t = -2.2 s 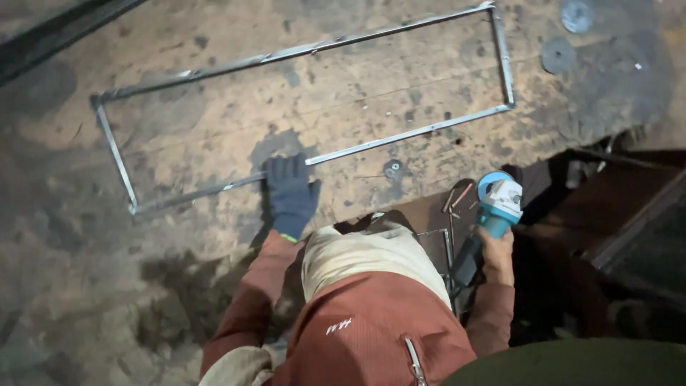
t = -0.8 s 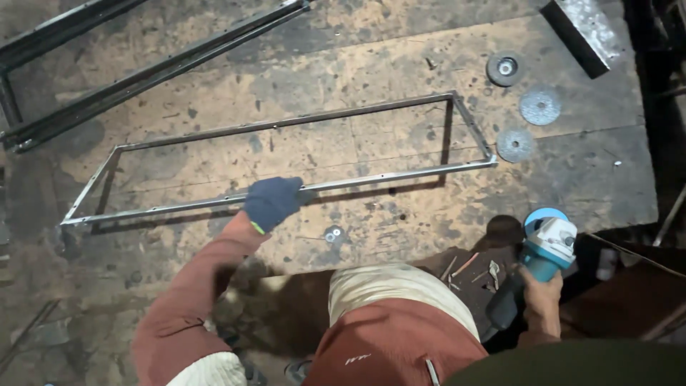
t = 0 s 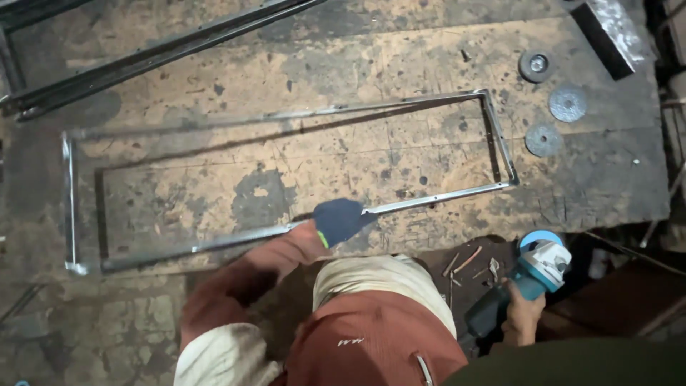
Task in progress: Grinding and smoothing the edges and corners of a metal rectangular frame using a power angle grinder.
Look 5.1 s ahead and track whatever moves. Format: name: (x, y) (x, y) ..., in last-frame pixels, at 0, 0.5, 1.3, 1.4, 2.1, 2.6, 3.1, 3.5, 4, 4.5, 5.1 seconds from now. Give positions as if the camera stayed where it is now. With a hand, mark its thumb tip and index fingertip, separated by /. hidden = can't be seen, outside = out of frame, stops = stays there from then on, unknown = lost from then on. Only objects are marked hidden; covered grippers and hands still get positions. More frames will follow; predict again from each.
rectangular metal frame: (289, 174) (304, 181) (294, 163) (292, 158) (277, 145) (284, 141) (279, 148) (306, 144) (320, 140) (324, 140) (327, 142)
teal angle grinder with blue disc: (533, 276) (546, 298) (543, 264) (531, 262) (532, 259) (514, 256) (519, 265) (501, 253) stops
left hand: (374, 218)/(357, 220) (346, 216)/(330, 216) (420, 183)/(418, 166) (424, 178)/(423, 161) (420, 167)/(422, 151) (430, 181)/(427, 168) (436, 186)/(429, 165) (443, 181)/(445, 155) (442, 179)/(447, 158) (441, 176)/(448, 159) (436, 177)/(446, 161)
right hand: (509, 281)/(526, 278) (518, 297)/(539, 298) (512, 278)/(532, 269) (506, 280)/(517, 265) (509, 285)/(527, 269) (489, 276)/(511, 263) (492, 286)/(514, 279) (478, 278)/(495, 264) (478, 279)/(492, 263) (475, 276)/(495, 256) (475, 283)/(489, 264)

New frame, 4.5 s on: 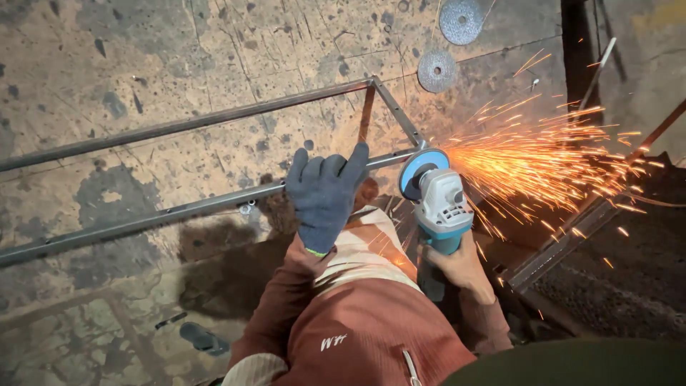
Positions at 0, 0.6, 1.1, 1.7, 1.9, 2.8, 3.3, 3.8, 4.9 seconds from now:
rectangular metal frame: (188, 167) (194, 166) (198, 164) (199, 168) stops

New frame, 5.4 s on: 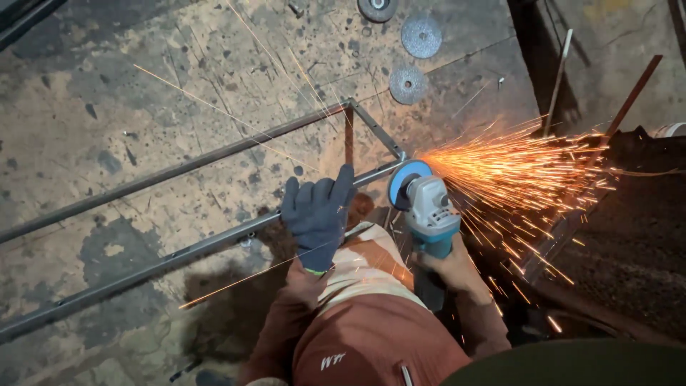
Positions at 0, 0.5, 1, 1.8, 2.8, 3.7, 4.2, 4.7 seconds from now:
rectangular metal frame: (180, 212) (181, 211) (185, 211) (187, 202) (185, 207) (186, 206) (180, 206) (130, 191)
teal angle grinder with blue disc: (431, 219) (430, 216) (433, 212) (420, 219) (419, 216) (419, 207) (419, 210) (469, 187)
left hand: (351, 182)/(346, 167) (350, 184)/(346, 164) (347, 179)/(345, 162) (349, 178)/(346, 163) (350, 181)/(344, 165) (344, 181)/(343, 164) (339, 174)/(333, 155) (317, 136)/(298, 128)
right hand: (419, 257)/(432, 228) (419, 254)/(425, 226) (422, 251)/(430, 224) (410, 256)/(423, 223) (408, 254)/(419, 218) (409, 249)/(419, 217) (410, 248)/(420, 218) (447, 220)/(461, 185)

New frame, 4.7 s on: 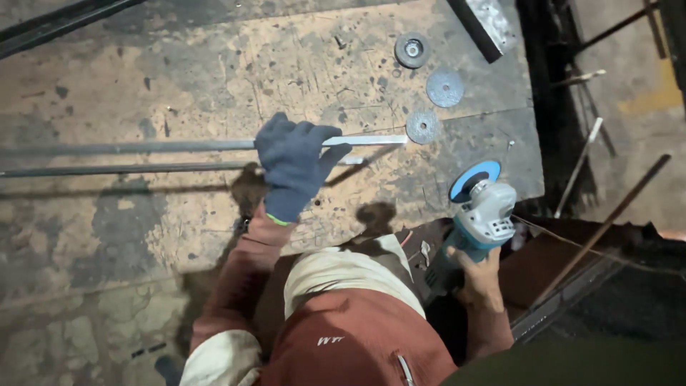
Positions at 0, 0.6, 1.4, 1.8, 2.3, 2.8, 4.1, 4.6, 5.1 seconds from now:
rectangular metal frame: (182, 159) (188, 100) (191, 88) (186, 94) (187, 90) (192, 88) (207, 81) (213, 101) (210, 113)
teal angle grinder with blue disc: (477, 225) (424, 147) (408, 136) (410, 135) (406, 129) (404, 139) (419, 157) (421, 155) (435, 154)
left hand: (348, 145)/(334, 135) (344, 114)/(326, 103) (346, 107)/(325, 98) (344, 109)/(323, 98) (342, 108)/(320, 99) (341, 110)/(322, 98) (358, 102)/(336, 90) (375, 87)/(353, 80) (379, 93)/(359, 85)
right hand: (452, 253)/(469, 222) (416, 176)/(414, 150) (403, 163)/(394, 141) (403, 163)/(394, 139) (401, 160)/(392, 138) (402, 161)/(401, 139) (419, 182)/(402, 164) (410, 180)/(408, 160) (423, 179)/(413, 163)

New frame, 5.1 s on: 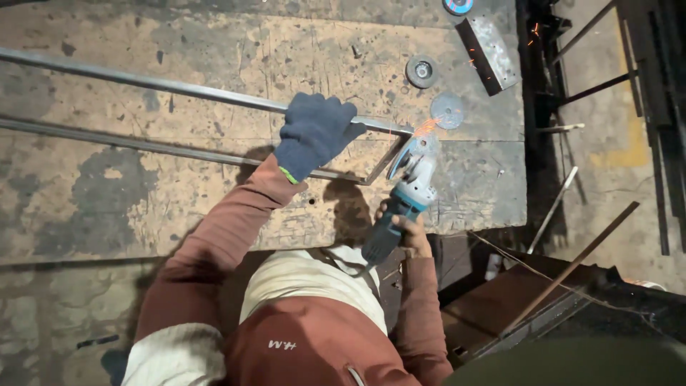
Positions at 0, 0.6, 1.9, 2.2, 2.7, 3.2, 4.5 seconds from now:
rectangular metal frame: (193, 122) (197, 135) (225, 133) (223, 134) (225, 130) (239, 153) (253, 148)
teal angle grinder with blue disc: (409, 195) (419, 212) (425, 221) (436, 215) (442, 230) (435, 274) (418, 279)
left hand: (363, 132)/(345, 121) (361, 145)/(346, 136) (368, 158)/(356, 146) (366, 162)/(352, 150) (369, 175)/(355, 164) (371, 219)/(359, 214) (370, 218)/(361, 213)
right hand: (394, 218)/(388, 199) (409, 232)/(410, 214) (406, 242)/(419, 222) (414, 240)/(425, 222) (420, 253)/(436, 234) (423, 302)/(438, 276) (410, 306)/(420, 274)

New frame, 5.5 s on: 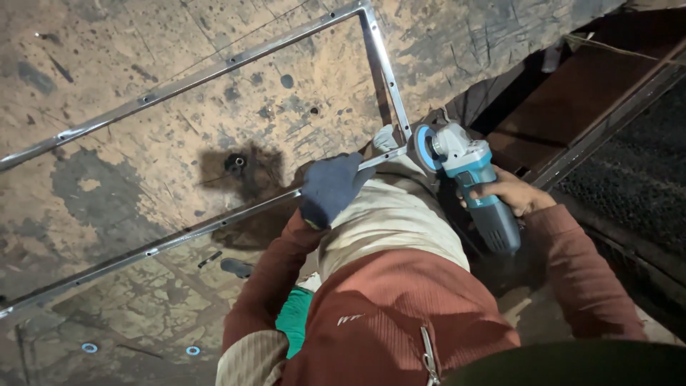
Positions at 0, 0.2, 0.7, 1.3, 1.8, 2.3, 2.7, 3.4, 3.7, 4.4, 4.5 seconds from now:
rectangular metal frame: (191, 159) (190, 158) (190, 157) (195, 162) (193, 172) (225, 181) (230, 184) (129, 160) (98, 133) (278, 170) (277, 160)
teal angle grinder with blue disc: (469, 174) (465, 168) (468, 193) (467, 193) (468, 195) (470, 179) (468, 167) (477, 139) (458, 133) (427, 86) (419, 76)
left hand: (372, 172)/(358, 167) (372, 173)/(358, 168) (370, 172)/(359, 167) (374, 175)/(362, 171) (376, 174)/(361, 172) (397, 163)/(381, 161) (405, 122)/(398, 92) outside (302, 14)/(286, 4) (457, 84)/(426, 87) (458, 91)/(430, 92)
right hand: (473, 196)/(462, 176) (468, 190)/(457, 170) (473, 219)/(457, 195) (474, 211)/(453, 196) (464, 231)/(470, 194) (464, 216)/(465, 176) (462, 206)/(459, 174) (468, 182)/(473, 152) (454, 172)/(463, 146) (417, 125)/(435, 99) (410, 113)/(425, 87)

